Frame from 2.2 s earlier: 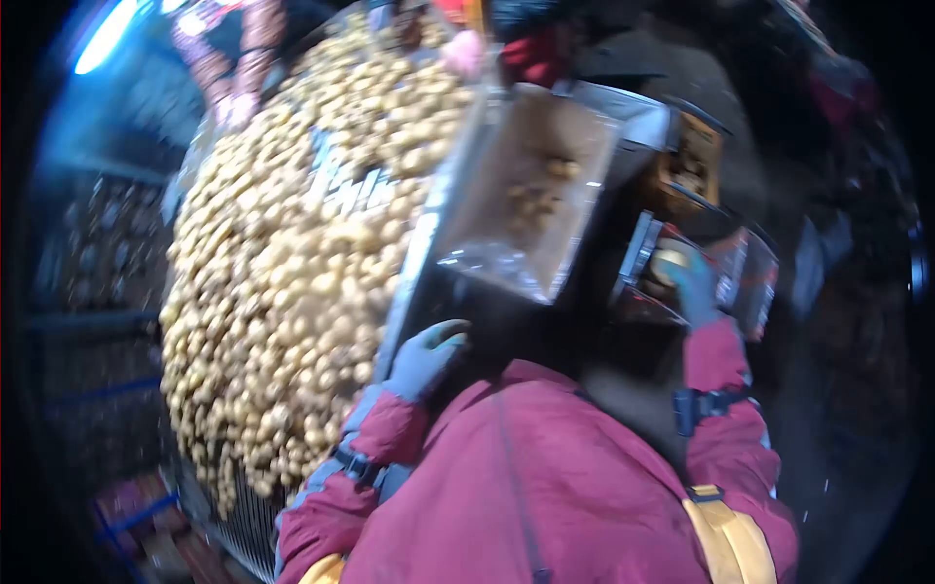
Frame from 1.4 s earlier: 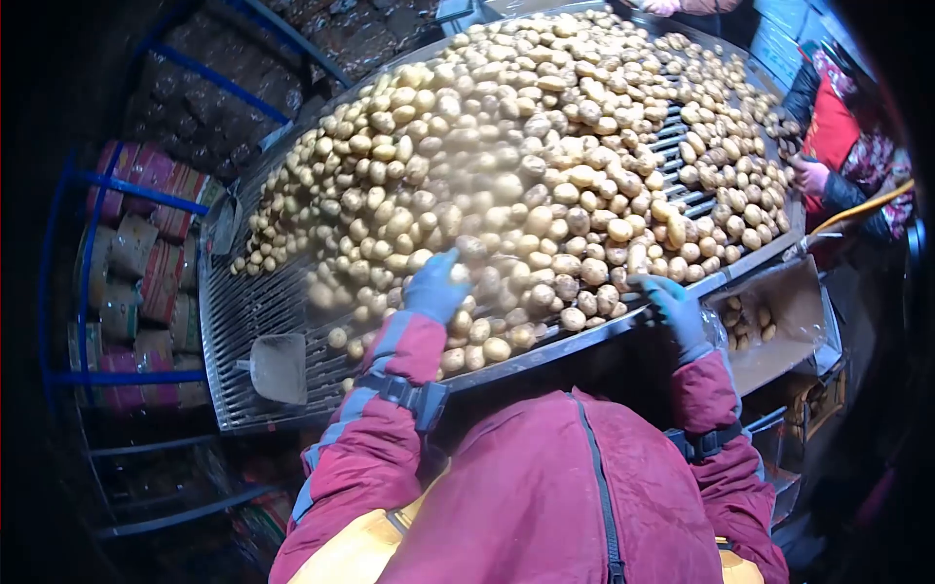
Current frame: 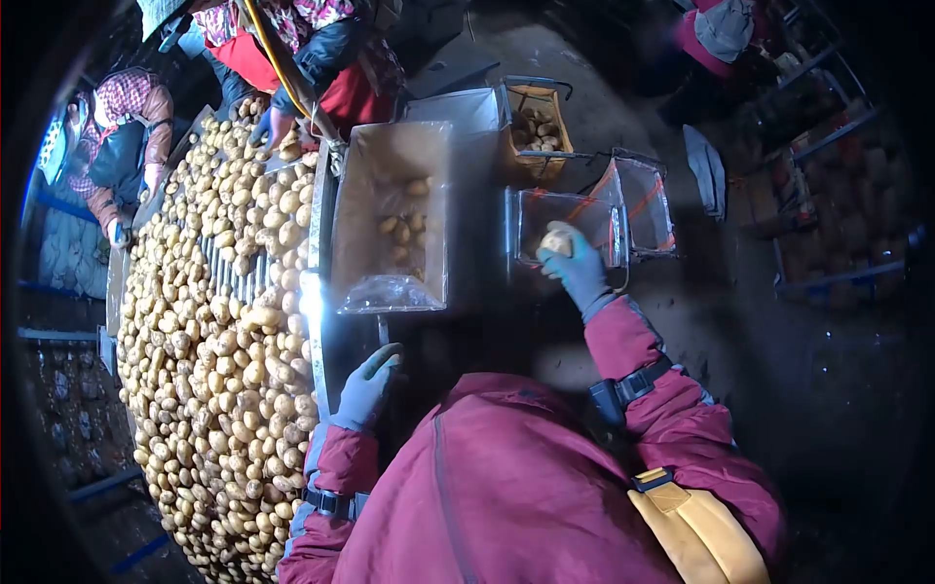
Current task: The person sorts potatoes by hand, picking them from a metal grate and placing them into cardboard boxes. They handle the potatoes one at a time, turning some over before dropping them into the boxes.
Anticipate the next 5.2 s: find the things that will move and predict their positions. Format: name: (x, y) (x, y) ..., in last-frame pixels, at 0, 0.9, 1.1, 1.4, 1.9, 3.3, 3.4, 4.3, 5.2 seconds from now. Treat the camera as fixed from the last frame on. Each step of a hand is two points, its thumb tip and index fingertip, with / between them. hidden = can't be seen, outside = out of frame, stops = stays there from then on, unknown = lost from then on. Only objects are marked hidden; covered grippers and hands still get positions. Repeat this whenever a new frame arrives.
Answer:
large oval potato: hidden hidden hidden hidden hidden (277, 556) (284, 556) (290, 523) (418, 406)
yellow potato: hidden hidden hidden hidden hidden hidden hidden (271, 564) (375, 402)
left hand: (393, 361)/(396, 348) (332, 403)/(332, 391) (282, 479)/(278, 470) (269, 544)/(257, 547) (290, 542)/(265, 544) (273, 562)/(268, 550) (280, 549)/(273, 544) (266, 560)/(260, 558) (385, 431)/(356, 375)
right hand: (543, 252)/(551, 227) (361, 272)/(355, 271) (298, 364)/(302, 370) (279, 435)/(284, 437) (276, 506)/(282, 507) (283, 568)/(271, 547) (293, 570)/(280, 551) (263, 515)/(280, 525) (382, 392)/(370, 394)

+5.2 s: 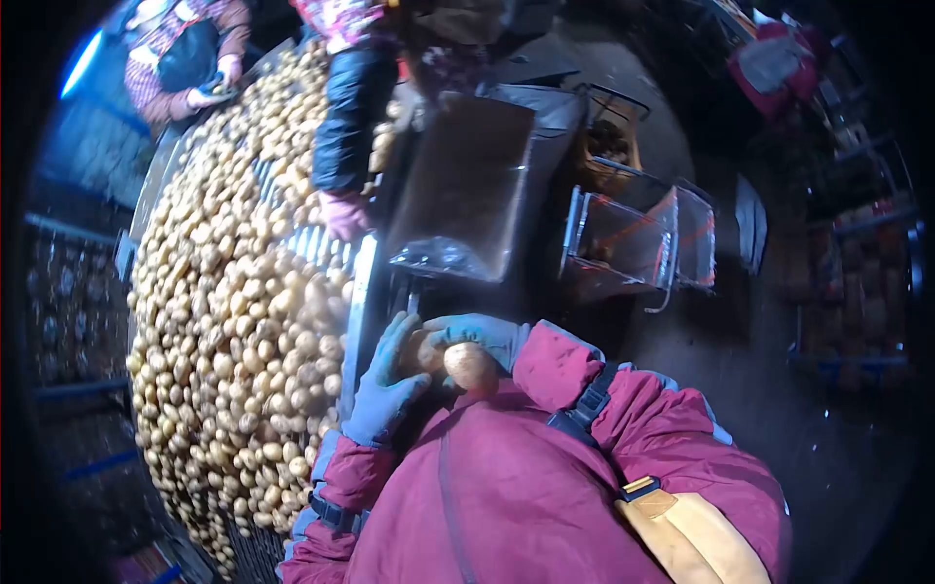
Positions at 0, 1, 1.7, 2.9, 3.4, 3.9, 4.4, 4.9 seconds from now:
left hand: (429, 383)/(413, 320) (350, 396)/(352, 382) (307, 527)/(295, 534) (221, 473)/(206, 471) (247, 494)/(241, 489) (226, 456)/(224, 442) (247, 482)/(243, 481) (229, 450)/(221, 447)
right hand: (437, 342)/(419, 343) (498, 239)/(481, 257) (276, 441)/(290, 452) (275, 444)/(291, 456) (272, 452)/(283, 463) (254, 439)/(269, 453) (253, 445)/(260, 448) (263, 455)/(269, 456)

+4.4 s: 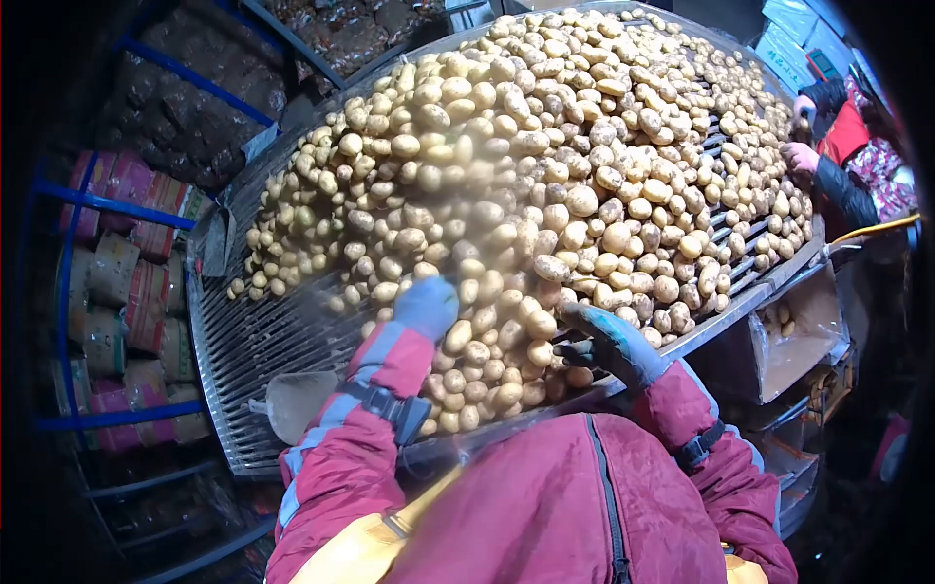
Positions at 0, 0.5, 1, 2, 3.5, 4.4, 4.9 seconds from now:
yellow potato: hidden hidden hidden (582, 373) (797, 327) hidden hidden
left hand: (454, 297)/(444, 287) (481, 254)/(467, 238) (459, 290)/(456, 271) (487, 250)/(484, 226) (580, 345)/(569, 328) (539, 255)/(532, 231) (559, 247)/(561, 229)
right hand: (586, 313)/(566, 314) (580, 330)/(566, 330) (585, 329)/(563, 333) (575, 357)/(563, 351) (811, 322)/(804, 314) (659, 296)/(641, 297) (662, 303)/(640, 303)

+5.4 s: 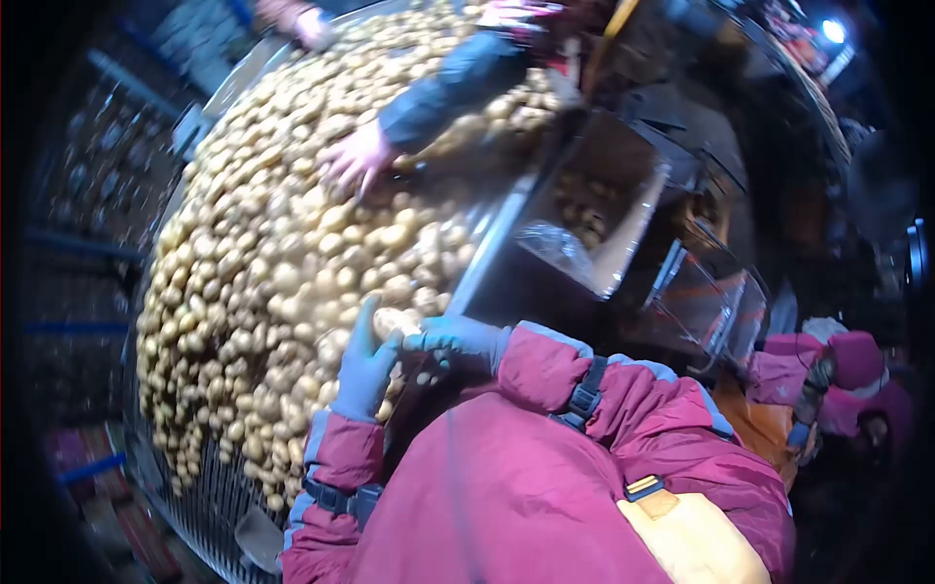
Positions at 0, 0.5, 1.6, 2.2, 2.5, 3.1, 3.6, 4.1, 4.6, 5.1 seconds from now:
large oval potato: (396, 323) (686, 289) hidden hidden hidden hidden hidden hidden hidden hidden
yellow potato: hidden hidden hidden (342, 354) (360, 364) (397, 359) (412, 363) (412, 365) (506, 352) hidden
yellow potato: hidden hidden hidden hidden hidden hidden hidden (296, 323) (472, 325) (600, 195)
left hand: (399, 336)/(376, 297) (514, 333)/(513, 299) (308, 282)/(291, 272) (316, 346)/(305, 333) (286, 317)/(281, 305) (288, 350)/(281, 348) (328, 308)/(309, 293) (277, 327)/(304, 307) (467, 338)/(461, 307) (305, 333)/(295, 319)
right hand: (407, 337)/(400, 349) (686, 291)/(656, 294) (383, 297)/(375, 316) (332, 324)/(328, 350) (356, 377)/(339, 366) (372, 339)/(362, 350) (386, 345)/(375, 357) (379, 328)/(370, 348) (478, 306)/(465, 337) (611, 200)/(605, 198)

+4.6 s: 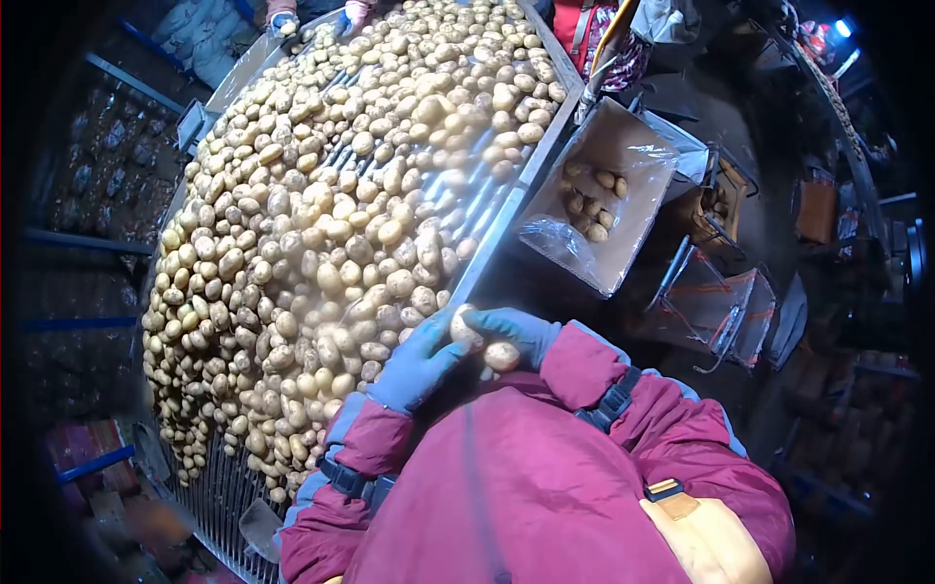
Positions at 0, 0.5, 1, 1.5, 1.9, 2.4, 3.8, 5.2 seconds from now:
yellow potato: (466, 327) (604, 190) hidden hidden hidden hidden hidden hidden
long blemished potato: hidden hidden hidden hidden (375, 367) (432, 317) (382, 348) (546, 327)
left hand: (460, 340)/(455, 308) (302, 332)/(293, 317) (307, 388)/(298, 374) (330, 331)/(313, 311) (325, 353)/(323, 331) (303, 407)/(293, 397) (235, 278)/(224, 263) (418, 278)/(431, 273)
right hand: (472, 308)/(459, 338) (615, 196)/(609, 193) (390, 285)/(382, 297) (372, 323)/(367, 336) (343, 331)/(336, 348) (404, 278)/(392, 303) (362, 309)/(356, 327) (520, 286)/(499, 291)

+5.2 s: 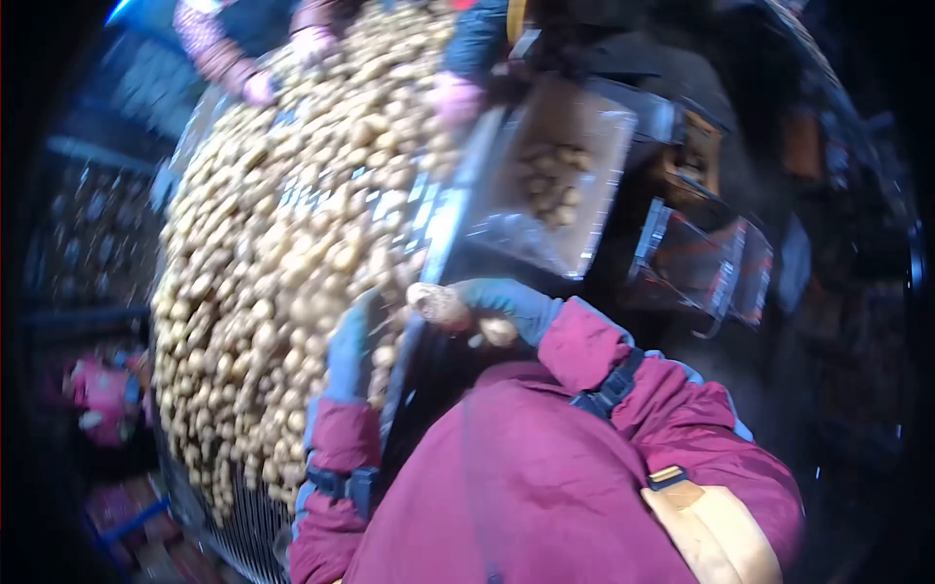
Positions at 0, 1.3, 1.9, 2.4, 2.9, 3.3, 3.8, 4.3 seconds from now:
round blemished potato: hidden hidden hidden hidden hidden hidden (275, 270) (369, 269)
left hand: (362, 305)/(380, 295) (398, 331)/(369, 306) (286, 275)/(248, 262) (304, 213)/(284, 199) (299, 260)/(281, 244) (282, 195)/(273, 186) (263, 247)/(269, 240) (303, 242)/(311, 233)
right hand: (460, 295)/(444, 302) (629, 227)/(609, 233) (379, 258)/(377, 276) (366, 255)/(366, 268) (359, 246)/(360, 262) (393, 234)/(391, 251) (335, 229)/(333, 248) (348, 258)/(350, 273)

